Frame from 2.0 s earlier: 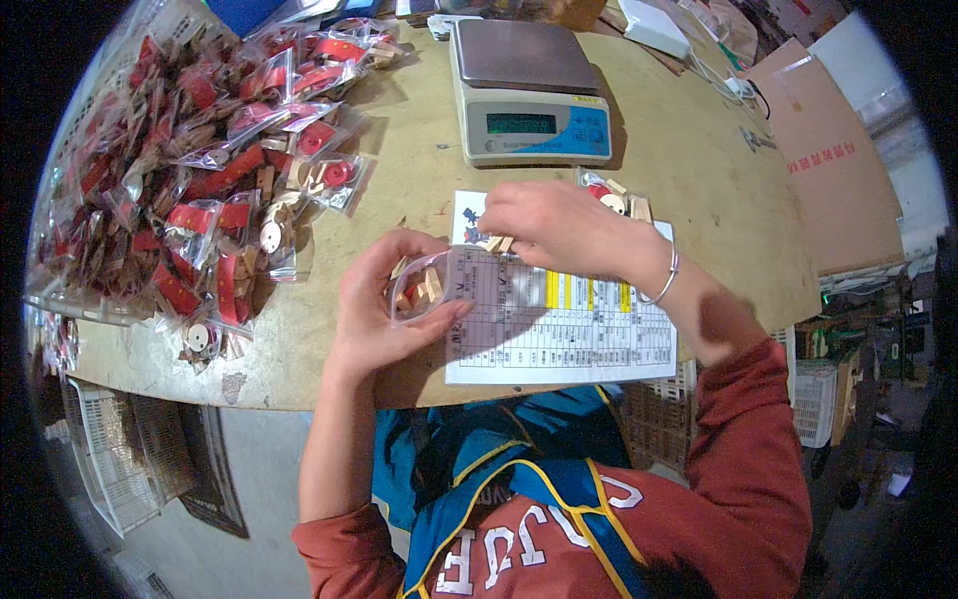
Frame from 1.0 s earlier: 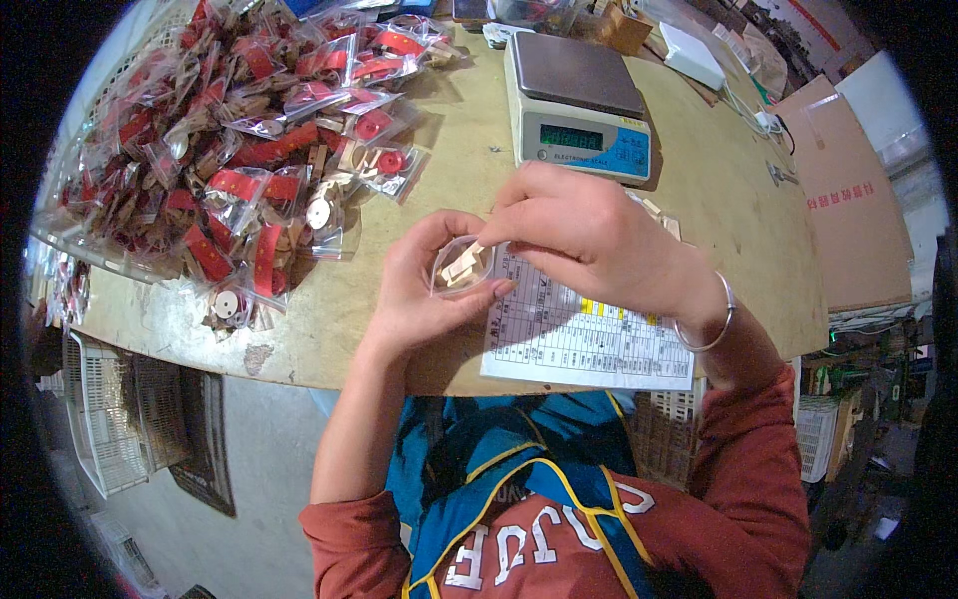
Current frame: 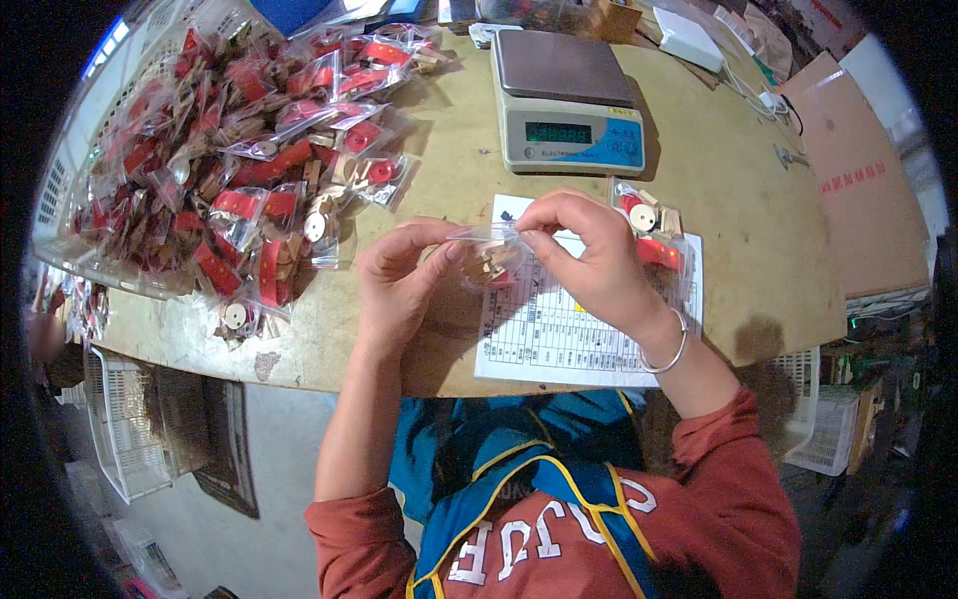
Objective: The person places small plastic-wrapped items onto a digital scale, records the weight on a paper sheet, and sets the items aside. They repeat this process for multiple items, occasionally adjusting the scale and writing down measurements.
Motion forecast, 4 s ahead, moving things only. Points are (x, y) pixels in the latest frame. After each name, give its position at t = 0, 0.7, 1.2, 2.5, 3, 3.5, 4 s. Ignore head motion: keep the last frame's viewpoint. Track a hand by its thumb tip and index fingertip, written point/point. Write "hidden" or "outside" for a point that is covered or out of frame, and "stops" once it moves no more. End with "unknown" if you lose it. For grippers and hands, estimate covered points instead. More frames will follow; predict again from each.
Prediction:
small zip bag of wooden and red parts: (489, 261) (483, 268) (461, 244) (584, 60) stops
left hand: (459, 252)/(460, 236) (457, 254)/(450, 249) (428, 239)/(431, 238) (390, 216)/(398, 207) (381, 220)/(384, 208) (391, 227)/(389, 214) (387, 231)/(382, 212)
right hand: (529, 236)/(525, 227) (470, 245)/(474, 234) (556, 207)/(560, 208) (741, 165)/(744, 160) (732, 197)/(743, 187) stops

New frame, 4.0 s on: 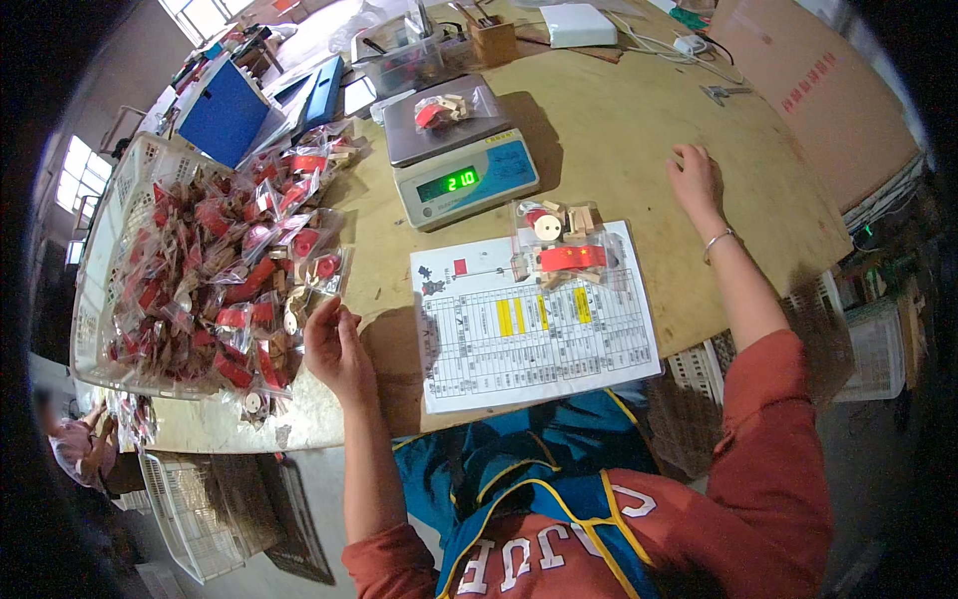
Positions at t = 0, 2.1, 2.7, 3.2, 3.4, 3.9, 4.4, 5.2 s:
larger bag of wooden parts with disc and red strip: (563, 244) (546, 291) (531, 319) (540, 315) (521, 331) (502, 350) (482, 350) (448, 318)
printed paper sheets: (533, 319) (533, 319) (533, 319) (537, 336) (528, 340) (509, 360) (491, 362) (459, 348)
small white paper slip: hidden (524, 234) (527, 240) (530, 246) (547, 246) (509, 273) (464, 278) (518, 294)
left hand: (342, 313)/(333, 299) (359, 318)/(349, 301) (424, 327)/(392, 283) (555, 336)/(511, 267) (535, 356)/(491, 283) (510, 375)/(474, 305) (491, 376)/(454, 309) (438, 334)/(396, 285)
right hand: (673, 162)/(680, 150) (552, 312)/(548, 279) (542, 271)/(524, 237) (539, 239)/(536, 235) (539, 233)/(537, 230) (534, 275)/(526, 254) (498, 291)/(493, 293) (526, 277)/(505, 280)

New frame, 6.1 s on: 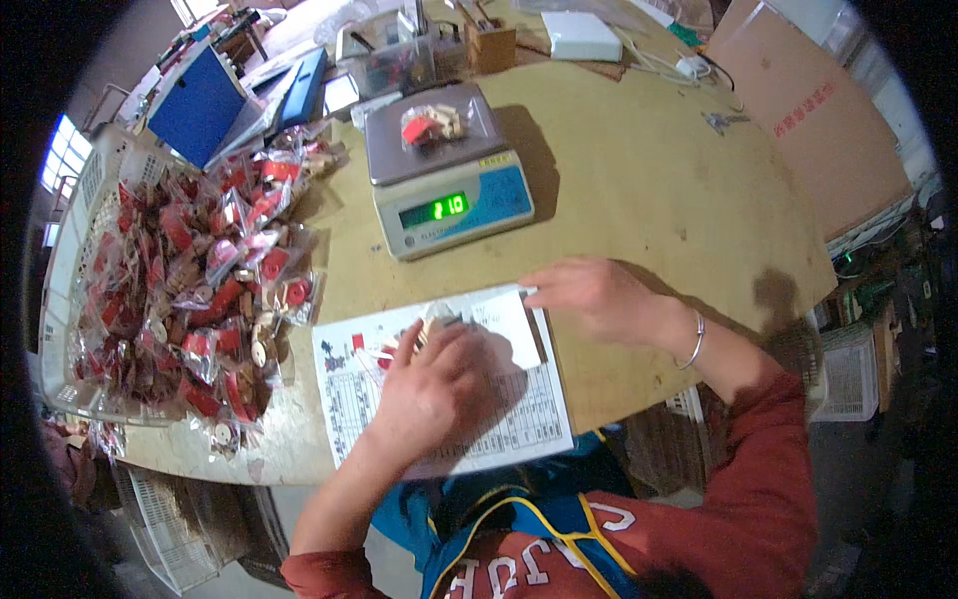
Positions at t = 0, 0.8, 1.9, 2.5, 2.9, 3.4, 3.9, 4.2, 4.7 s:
larger bag of wooden parts with disc and red strip: (419, 341) (423, 354) (419, 351) (412, 352) (410, 352) (416, 354) stops
left hand: (483, 394)/(482, 369) (498, 385)/(495, 357) (490, 381)/(489, 355) (487, 388)/(491, 356) (489, 379)/(491, 350) (491, 378)/(494, 351) (493, 375)/(495, 346) (493, 377)/(496, 349) (486, 380)/(491, 356)
right hand: (562, 297)/(535, 297) (526, 28)/(516, 22) (557, 40)/(544, 39) (671, 103)/(659, 95) (497, 28)/(483, 23) (484, 21)/(473, 15) (383, 57)/(361, 59) (435, 13)/(418, 14) (497, 44)/(492, 37)

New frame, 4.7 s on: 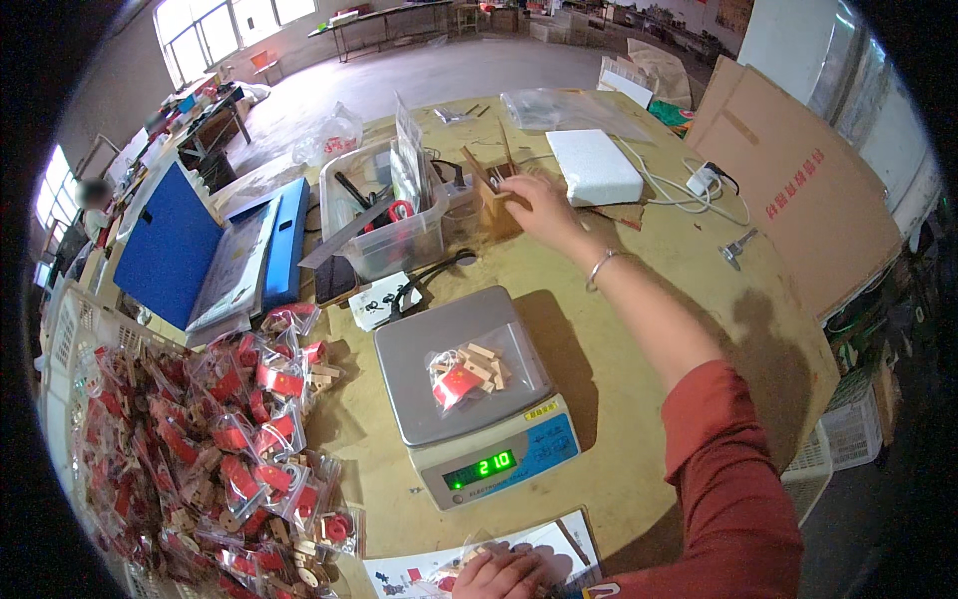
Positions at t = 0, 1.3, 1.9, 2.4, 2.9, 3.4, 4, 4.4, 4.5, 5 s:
small zip bag of wooden and red parts: (470, 373) (470, 373) (470, 373) hidden hidden hidden (441, 297) (452, 292) (454, 290) (454, 356)
larger bag of wooden parts with disc and red strip: (464, 571) (452, 592) (440, 596) (449, 594) (448, 593) (449, 591) (449, 588) (451, 583) (450, 583) (460, 594)
digital scale: (474, 397) (479, 395) (464, 390) (468, 375) (473, 368) (482, 422) stops
black pen: hidden hidden hidden hidden hidden (546, 468) (498, 307) (460, 276) (461, 276) (495, 331)
right hand: (510, 197)/(503, 185) (531, 470)/(530, 468) (539, 437)/(536, 438) (532, 448)/(536, 451) (532, 446)/(544, 442) (533, 430)/(530, 430) (464, 298)/(457, 291) (464, 283)/(461, 268) (467, 281)/(461, 268) (475, 330)/(481, 309)

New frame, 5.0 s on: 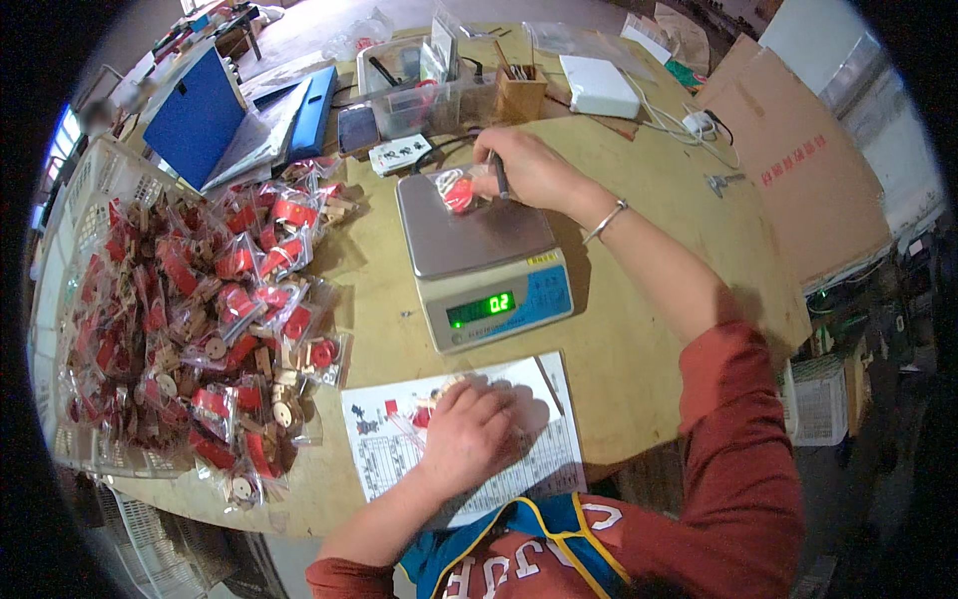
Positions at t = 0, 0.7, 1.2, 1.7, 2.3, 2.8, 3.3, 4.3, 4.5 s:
larger bag of wooden parts with disc and red strip: (439, 407) (433, 402) (401, 426) stops
black pen: (498, 174) (563, 420) (588, 398) (628, 379) (579, 381) (578, 387) stops
left hand: (516, 440)/(514, 414) (488, 427)/(494, 406) (485, 443)/(480, 411) (522, 506)/(525, 439) (553, 460)/(538, 408) stops
right hand: (482, 171)/(489, 155) (547, 426)/(541, 410) (555, 393)/(547, 369) (594, 367)/(580, 355) (549, 376)/(556, 376) (551, 379)/(560, 380) (553, 382)/(559, 378) (544, 392)/(555, 389) (546, 391)/(557, 389)

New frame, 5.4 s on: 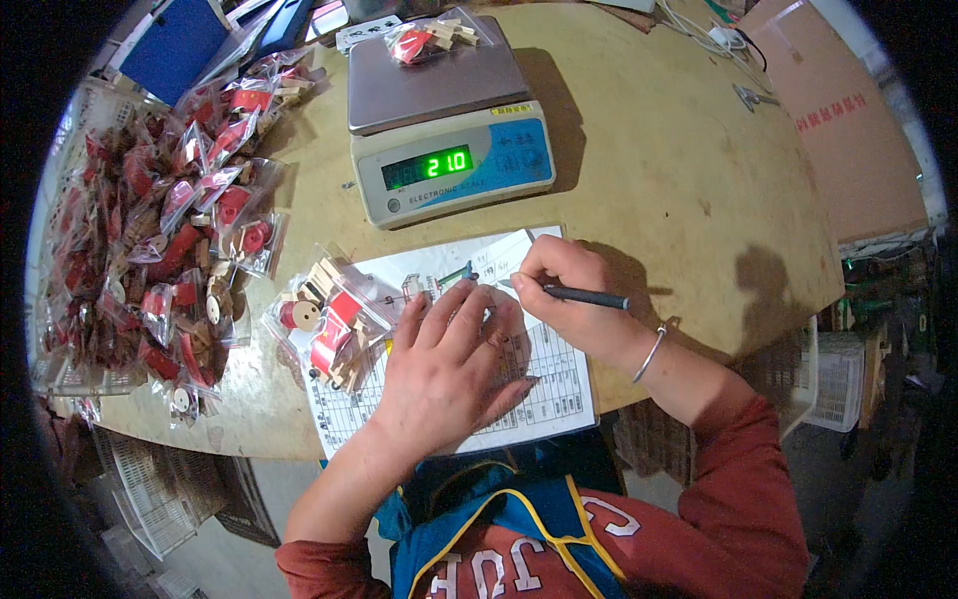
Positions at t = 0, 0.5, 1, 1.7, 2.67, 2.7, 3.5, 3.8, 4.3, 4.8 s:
black pen: (569, 294) (571, 292) (580, 283) stops
right hand: (517, 280)/(535, 285) (518, 281)/(535, 284) (523, 275)/(542, 278) (525, 266)/(549, 275) (527, 260)/(552, 271) (526, 260)/(552, 271) (522, 264)/(546, 271) (527, 261)/(551, 270) stops

